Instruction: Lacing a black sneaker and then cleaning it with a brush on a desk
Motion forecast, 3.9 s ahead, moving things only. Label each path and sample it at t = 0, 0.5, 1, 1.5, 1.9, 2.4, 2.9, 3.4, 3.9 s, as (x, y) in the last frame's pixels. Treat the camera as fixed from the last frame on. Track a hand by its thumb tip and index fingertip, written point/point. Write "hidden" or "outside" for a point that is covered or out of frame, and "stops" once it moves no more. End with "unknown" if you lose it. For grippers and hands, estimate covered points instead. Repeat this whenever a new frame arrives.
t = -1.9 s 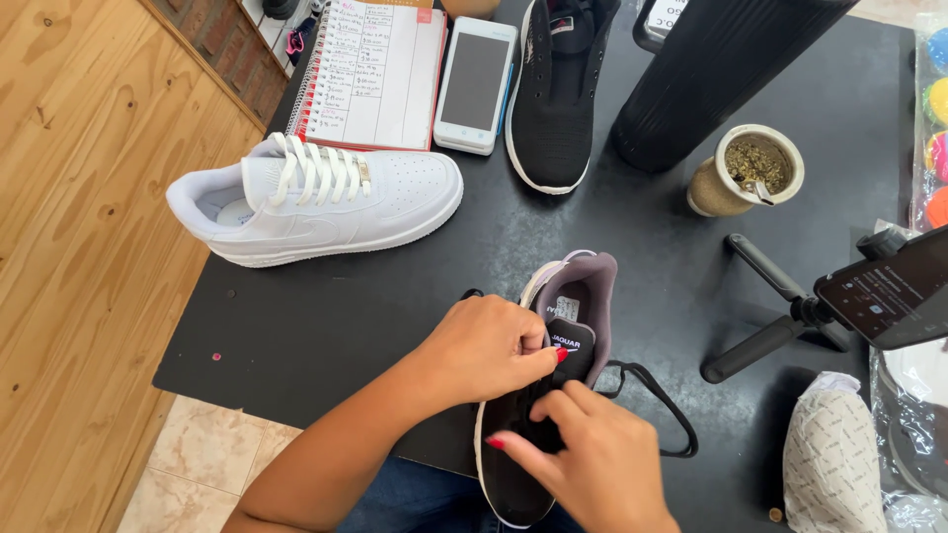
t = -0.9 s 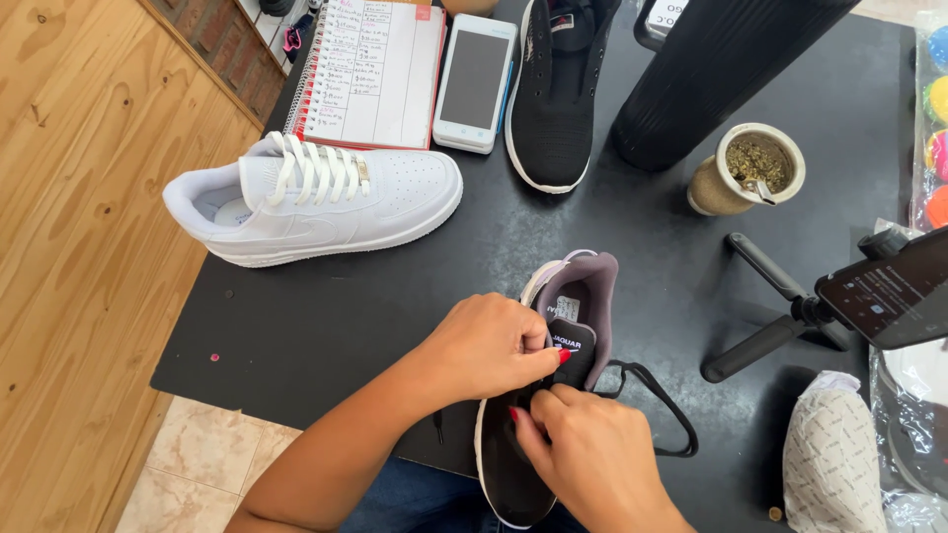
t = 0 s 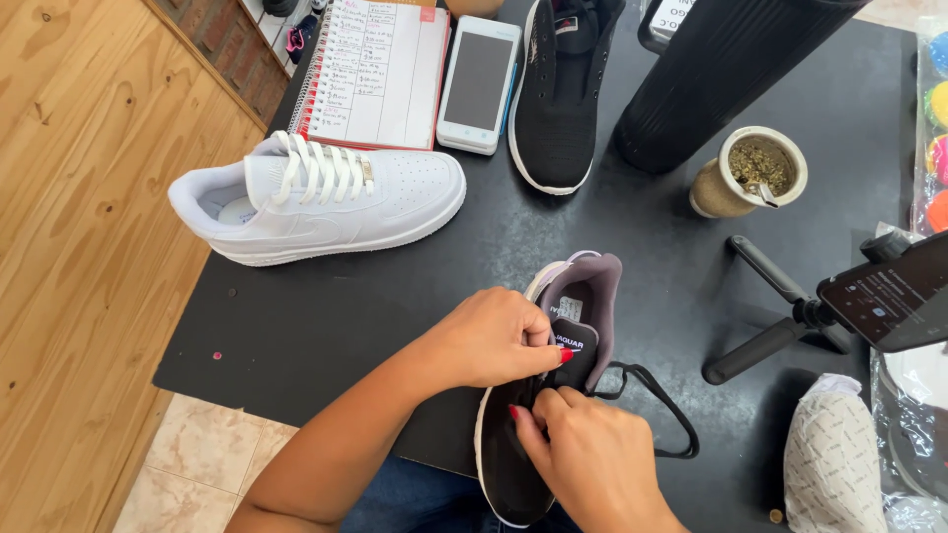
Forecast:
black shoelace: (630, 373) (581, 422) (585, 425) (587, 418) (565, 422) (590, 439) (539, 424) (592, 441) (583, 419)
left hand: (557, 357)/(516, 367) (555, 355)/(512, 359) (568, 354)/(520, 359) (566, 419)/(550, 408) (534, 437)/(511, 439) (584, 433)/(556, 414) (463, 446)/(454, 454) (577, 422)/(552, 429) (552, 443)/(504, 433)
right hand: (525, 410)/(555, 438) outside outside (625, 390)/(606, 358) (599, 375)/(589, 380) (592, 374)/(588, 365) stops

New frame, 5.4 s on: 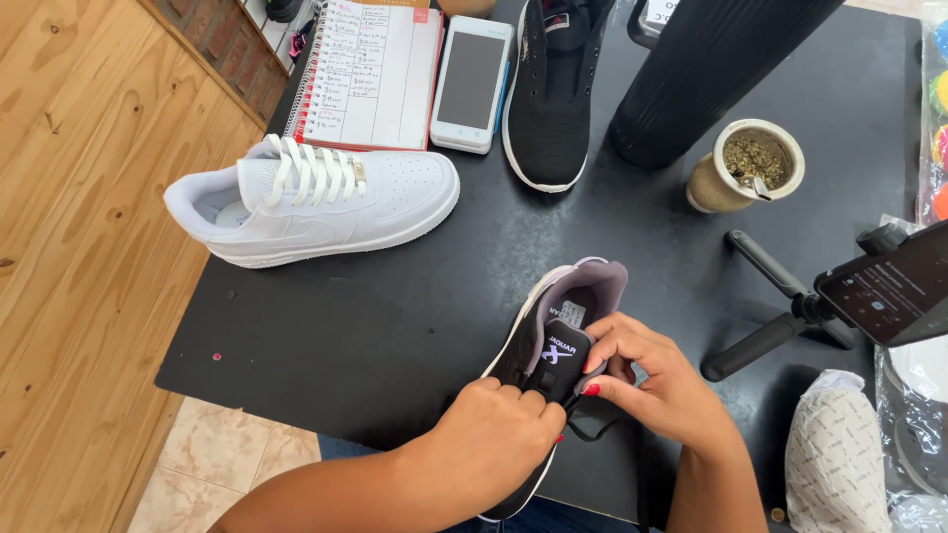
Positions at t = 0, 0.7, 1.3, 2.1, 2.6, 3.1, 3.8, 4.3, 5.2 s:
black shoelace: (578, 423) (527, 410) (540, 404) (534, 418) (610, 286) (574, 316) (584, 305) (560, 411) (551, 395)
left hand: (539, 419)/(529, 438) outside (486, 382)/(478, 346) outside (462, 489)/(474, 485) (524, 396)/(521, 393) (564, 325)/(551, 317) (569, 307)/(538, 317) (558, 289)/(541, 313)
right hand: (584, 381)/(586, 379) (596, 354)/(596, 343) (611, 446)/(610, 458) unknown

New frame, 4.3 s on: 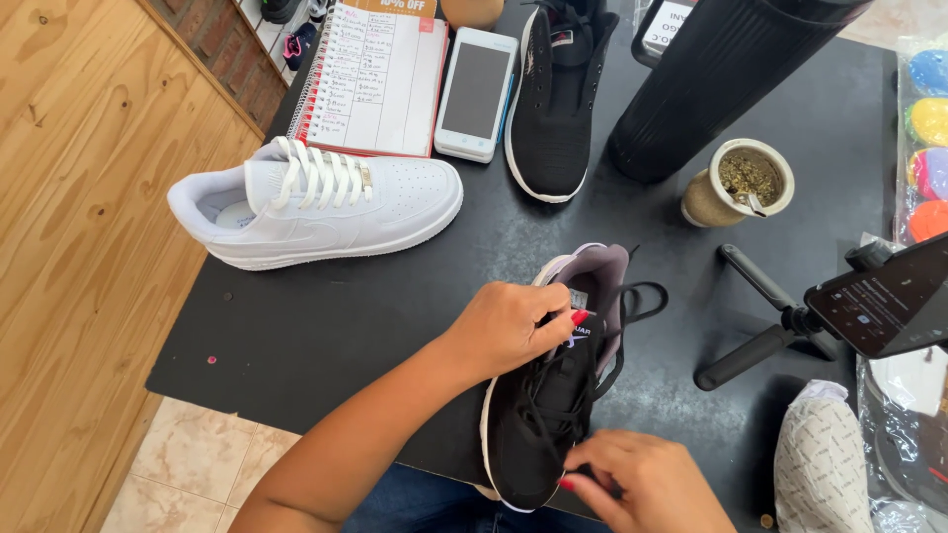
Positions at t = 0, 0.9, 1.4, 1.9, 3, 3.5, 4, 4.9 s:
black shoelace: (560, 417) (550, 401) (562, 412) (561, 412) (527, 404) (519, 436) (508, 440) (523, 422)
left hand: (571, 315)/(540, 324) (561, 297)/(543, 320) (563, 295)/(538, 318) (529, 287)/(535, 290) (515, 412)/(485, 425) outside outside (485, 497)/(464, 502)
right hand: (557, 483)/(565, 470) (524, 479)/(548, 448) (527, 464)/(539, 477) (530, 512)/(517, 495) (538, 388)/(519, 354) (535, 385)/(518, 356) (522, 417)/(510, 409) (573, 410)/(556, 412)

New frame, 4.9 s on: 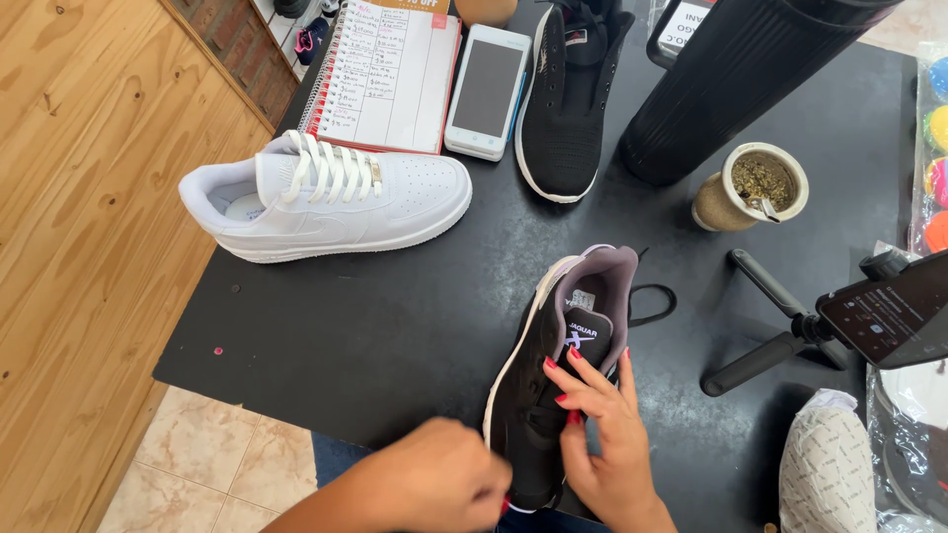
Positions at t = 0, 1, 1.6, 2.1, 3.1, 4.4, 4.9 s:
black shoelace: (530, 422) (304, 285) (403, 353) (394, 354) (391, 354) (401, 356) (392, 356)
left hand: (491, 495)/(469, 500) (328, 286)/(331, 330) (573, 445)/(552, 424) (535, 437)/(559, 421) (550, 429)/(567, 421) (554, 511)/(539, 526) (583, 445)/(537, 420)
right hand: (581, 411)/(565, 412) (601, 424)/(601, 424) (544, 486)/(635, 394) (541, 448)/(636, 382) (537, 444)/(627, 387) (543, 441)/(630, 384) (537, 444)/(638, 399)

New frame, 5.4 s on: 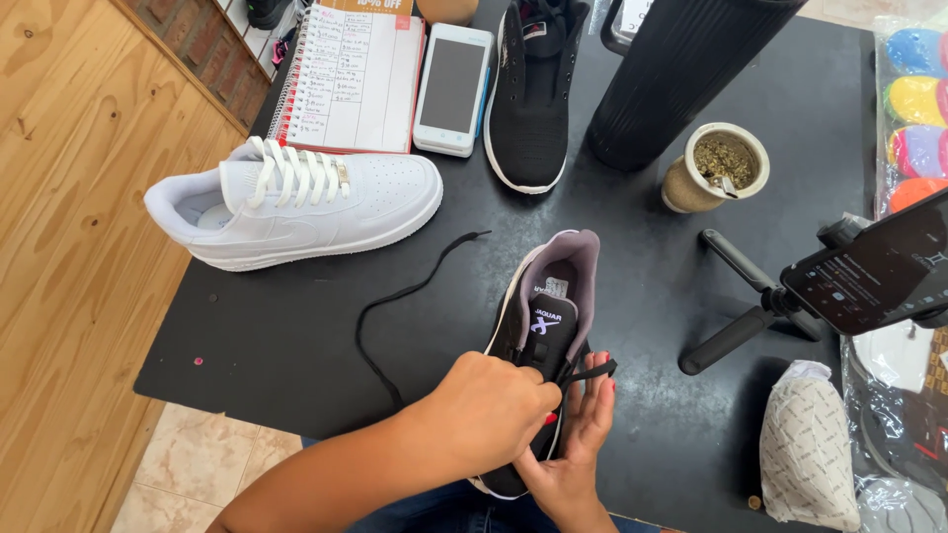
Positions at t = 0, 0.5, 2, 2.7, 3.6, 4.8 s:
black sneaker with mauve lining: (536, 363) (538, 365) (533, 367) (529, 375) (495, 379) (537, 371)
black shoelace: (366, 355) (476, 424) (437, 425) (401, 352) (585, 233) (560, 257)
left hand: (539, 406)/(521, 416) (478, 473)/(460, 439) (348, 482)/(348, 485) (485, 454)/(453, 438) outside/(294, 515) (475, 477)/(522, 420)
right hand: (513, 428)/(607, 379) (519, 431)/(606, 389) (517, 430)/(577, 377) (504, 430)/(502, 370) (567, 175)/(575, 191) (491, 437)/(589, 353)

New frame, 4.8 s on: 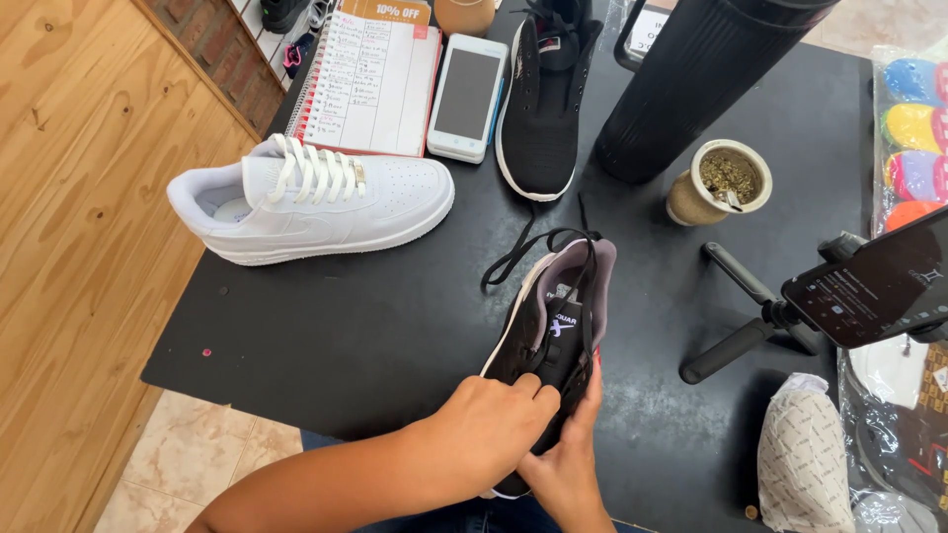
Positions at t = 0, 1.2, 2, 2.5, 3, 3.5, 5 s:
black sneaker with mauve lining: (547, 367) (558, 327) stops
black shoelace: (570, 259) (515, 363) (530, 379) (532, 432) (491, 393) (461, 364) (416, 410)
left hand: (479, 472)/(528, 417) (526, 485)/(534, 499) (546, 428)/(543, 430) (498, 523)/(441, 527) unknown
right hand: (499, 431)/(597, 352) (576, 473)/(534, 439) (531, 409)/(576, 335) (518, 396)/(588, 318) (516, 399)/(583, 317) (516, 398)/(585, 319) (517, 401)/(590, 318)

